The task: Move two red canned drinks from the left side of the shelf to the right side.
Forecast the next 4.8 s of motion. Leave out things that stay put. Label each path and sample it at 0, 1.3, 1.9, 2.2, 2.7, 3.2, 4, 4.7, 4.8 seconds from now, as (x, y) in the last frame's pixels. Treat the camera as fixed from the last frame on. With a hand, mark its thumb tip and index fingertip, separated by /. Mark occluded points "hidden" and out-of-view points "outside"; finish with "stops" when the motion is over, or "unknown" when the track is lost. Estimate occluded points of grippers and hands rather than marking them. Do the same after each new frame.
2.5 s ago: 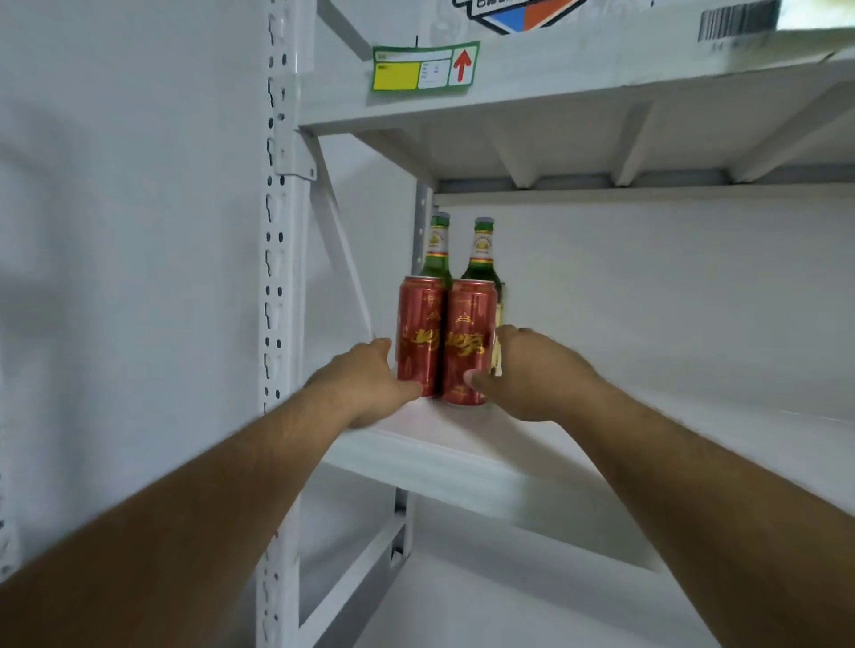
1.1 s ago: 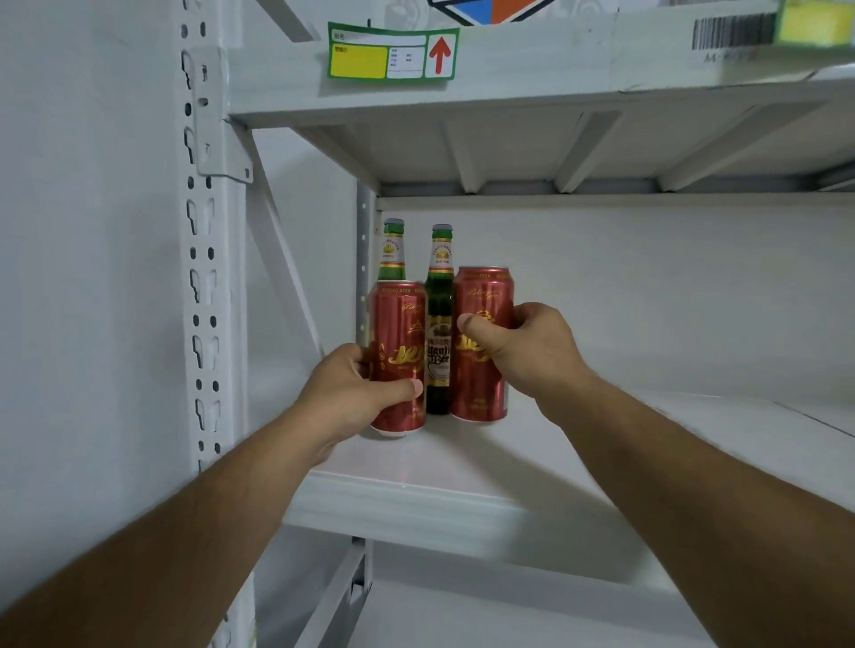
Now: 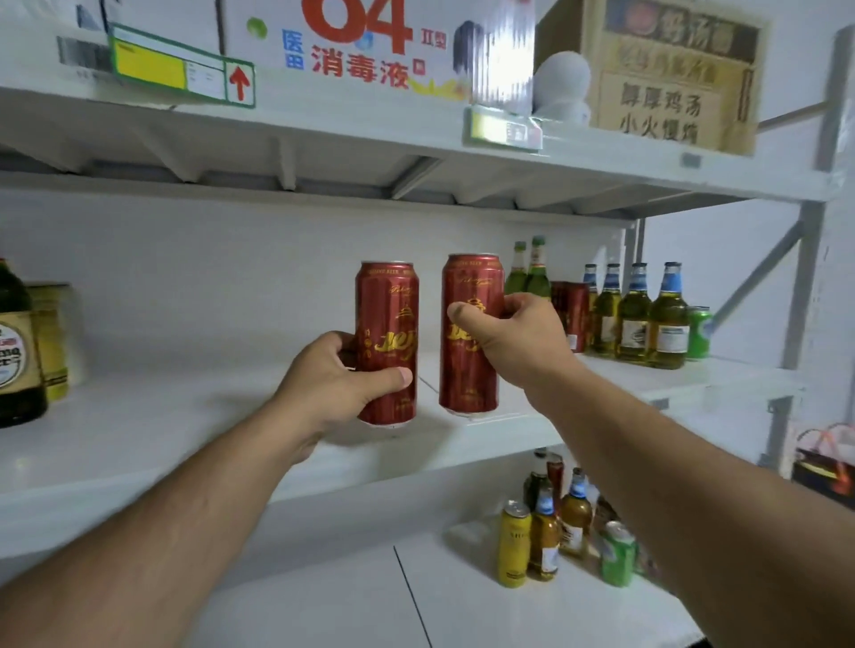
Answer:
red drink can: (386, 343) (644, 327) (624, 323) (621, 317) (633, 311) (632, 317) (629, 319) (652, 311) (658, 311)
red drink can: (470, 334) (710, 320) (649, 321) (628, 320) (615, 324) (607, 323) (599, 322) (618, 319) (618, 319)
left hand: (411, 377)/(378, 348) (649, 352)/(606, 330) (621, 345)/(590, 329) (618, 340)/(583, 325) (619, 336)/(583, 320) (611, 341)/(580, 324) (606, 343)/(573, 327) (618, 336)/(590, 321) (623, 335)/(595, 321)
right hand: (449, 304)/(472, 303) (691, 296)/(708, 299) (639, 303)/(639, 305) (619, 305)/(619, 304) (604, 308)/(605, 309) (602, 307)/(599, 307) (597, 305)/(592, 304) (623, 306)/(616, 299) (637, 306)/(630, 296)

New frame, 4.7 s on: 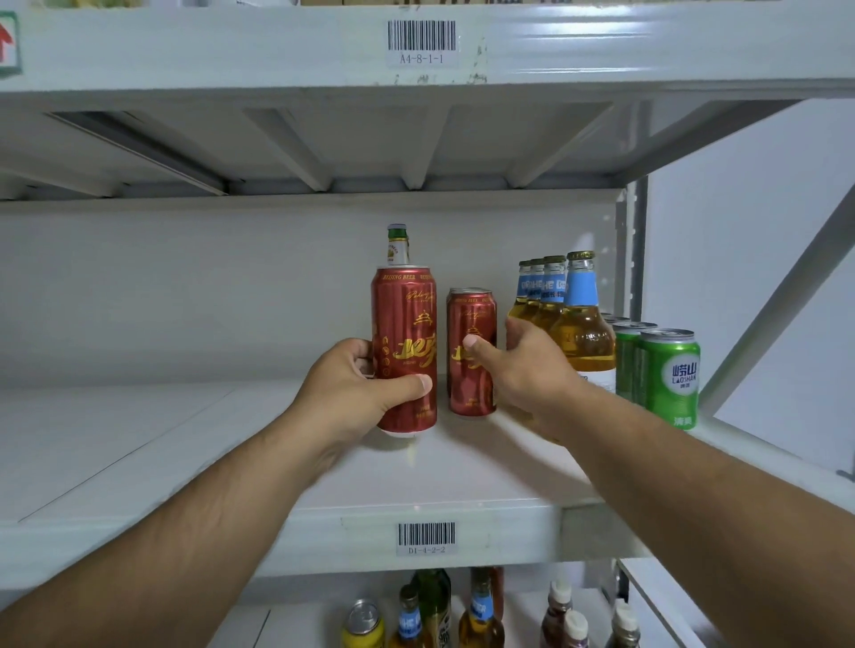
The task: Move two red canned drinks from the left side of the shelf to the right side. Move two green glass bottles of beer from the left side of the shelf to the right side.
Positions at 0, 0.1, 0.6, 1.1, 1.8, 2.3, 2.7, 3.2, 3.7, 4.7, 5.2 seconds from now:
red drink can: (405, 350) (414, 349) (466, 363) (479, 364) stops
left hand: (427, 386)/(401, 357) (436, 385)/(409, 356) (494, 400)/(468, 370) (515, 401)/(476, 369) (284, 452)/(245, 385) outside outside outside outside outside outside
right hand: (468, 331)/(490, 318) (479, 333)/(512, 313) (580, 433)/(581, 395) (583, 443)/(587, 417) (309, 484)/(322, 389) outside outside outside outside outside outside

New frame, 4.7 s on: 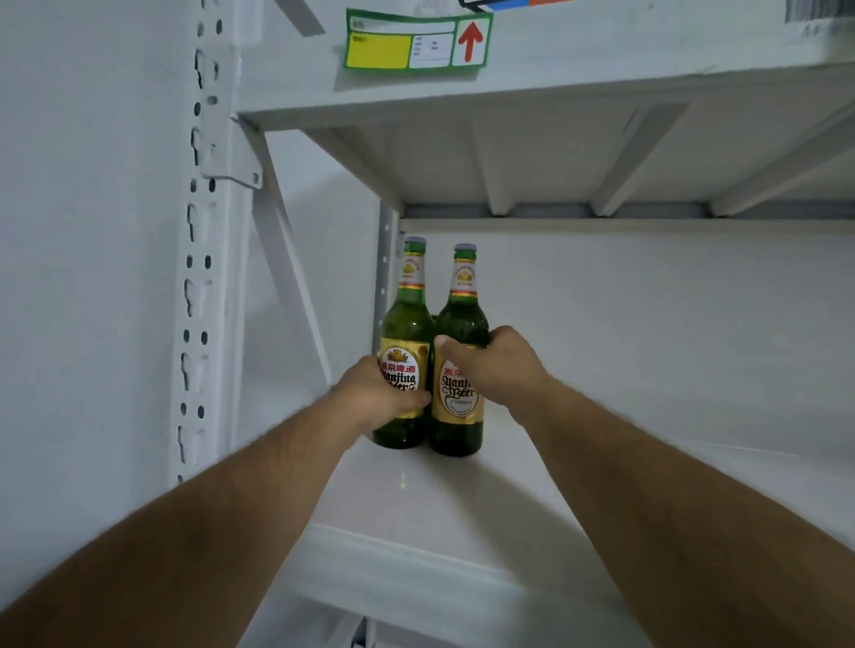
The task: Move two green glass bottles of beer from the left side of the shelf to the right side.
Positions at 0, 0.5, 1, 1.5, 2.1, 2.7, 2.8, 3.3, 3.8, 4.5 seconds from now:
green glass beer bottle: (405, 353) (406, 353) (457, 355) (645, 381) outside outside outside hidden outside outside
green glass beer bottle: (460, 359) (461, 360) (536, 339) (831, 367) outside hidden hidden hidden hidden outside
left hand: (438, 401)/(411, 374) (434, 404)/(403, 378) (483, 409)/(456, 375) (710, 466)/(641, 415) outside unknown
right hand: (438, 335)/(460, 341) (441, 335)/(470, 342) (514, 307)/(541, 322) (800, 321)/(820, 344) outside unknown

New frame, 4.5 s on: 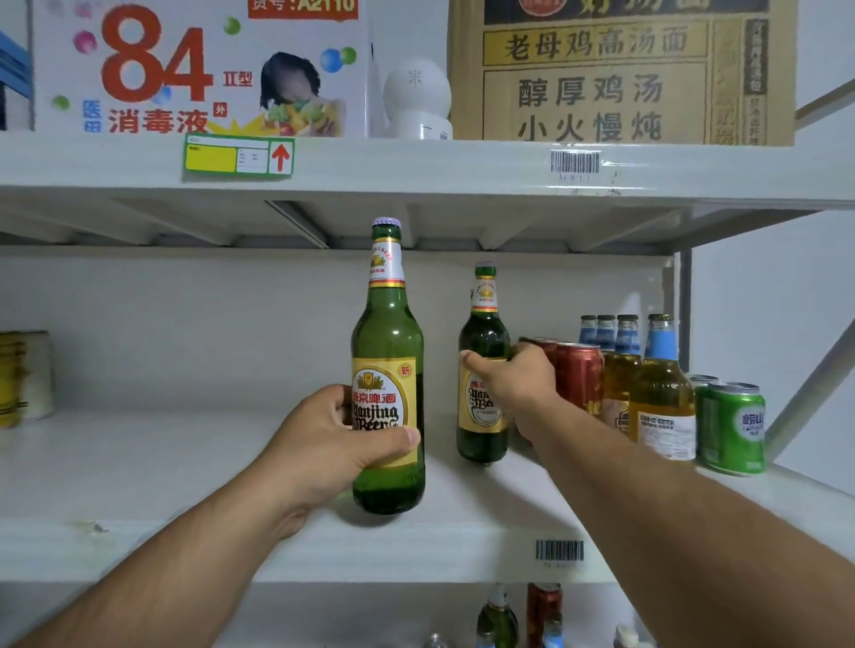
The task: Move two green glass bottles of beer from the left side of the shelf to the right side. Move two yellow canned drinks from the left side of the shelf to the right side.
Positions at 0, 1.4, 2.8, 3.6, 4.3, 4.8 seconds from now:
green glass beer bottle: (387, 378) (406, 389) (470, 377) (495, 383) stops
left hand: (418, 445)/(391, 409) (433, 451)/(405, 415) (500, 430)/(468, 401) (524, 433)/(492, 408) (311, 481)/(268, 415) outside
right hand: (460, 352)/(486, 361) (468, 361)/(485, 366) (547, 431)/(556, 375) (565, 466)/(553, 408) (341, 511)/(335, 433) outside/(20, 495)

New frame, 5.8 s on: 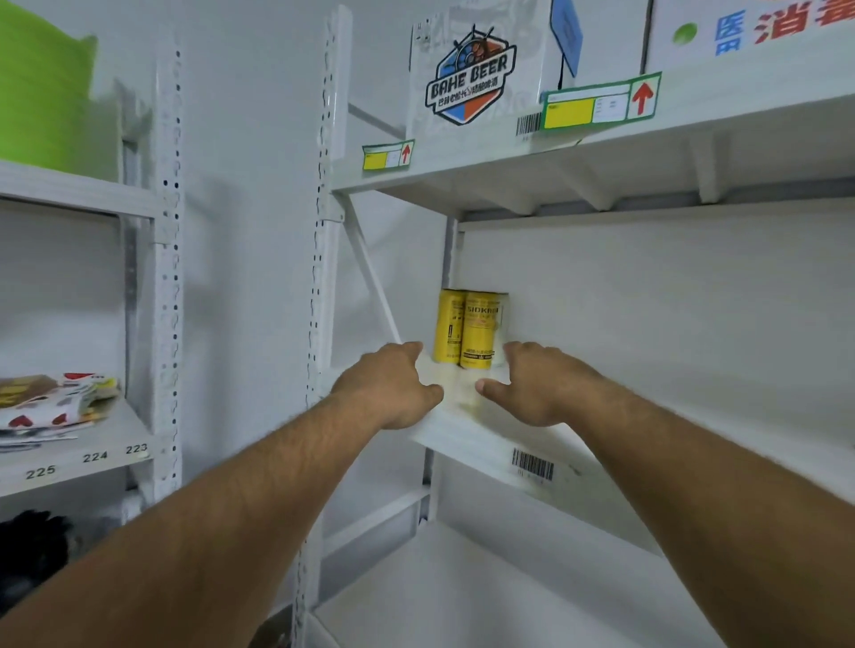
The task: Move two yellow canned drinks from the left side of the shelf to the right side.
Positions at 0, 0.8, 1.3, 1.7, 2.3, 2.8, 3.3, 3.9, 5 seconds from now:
yellow drink can: (450, 326) (450, 326) (445, 326) (445, 327) (448, 323) (536, 338) (754, 393) outside outside
yellow drink can: (480, 330) (480, 330) (483, 334) (485, 336) (519, 318) (648, 324) outside outside outside
left hand: (442, 382)/(419, 333) (446, 332)/(431, 316) (456, 332)/(448, 325) (457, 338)/(449, 327) (461, 336)/(464, 318) (555, 358)/(559, 333) (806, 428)/(779, 378) outside outside
right hand: (476, 379)/(509, 347) (456, 323)/(480, 323) (459, 308)/(475, 318) (462, 313)/(473, 322) (486, 286)/(501, 292) (592, 280)/(614, 290) outside outside outside

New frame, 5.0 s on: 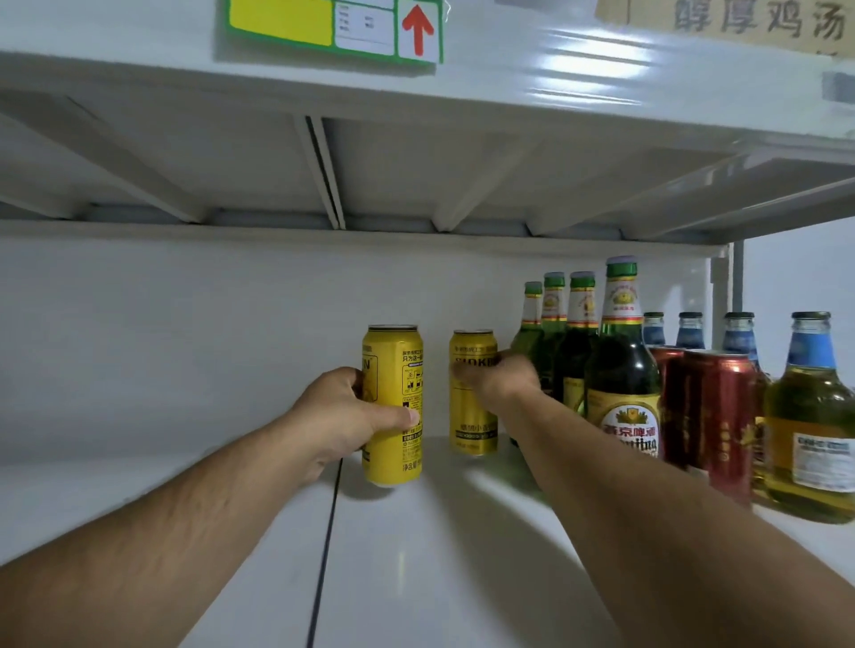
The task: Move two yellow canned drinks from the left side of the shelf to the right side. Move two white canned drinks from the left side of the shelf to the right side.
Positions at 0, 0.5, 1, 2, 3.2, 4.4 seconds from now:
yellow drink can: (393, 405) (394, 408) (420, 411) (505, 415) (451, 445) hidden
left hand: (420, 422)/(396, 394) (414, 431)/(390, 400) (434, 427)/(406, 396) (515, 432)/(478, 410) outside outside
right hand: (448, 363)/(472, 368) (446, 373)/(467, 378) (472, 418)/(482, 410) (514, 508)/(518, 484) outside outside

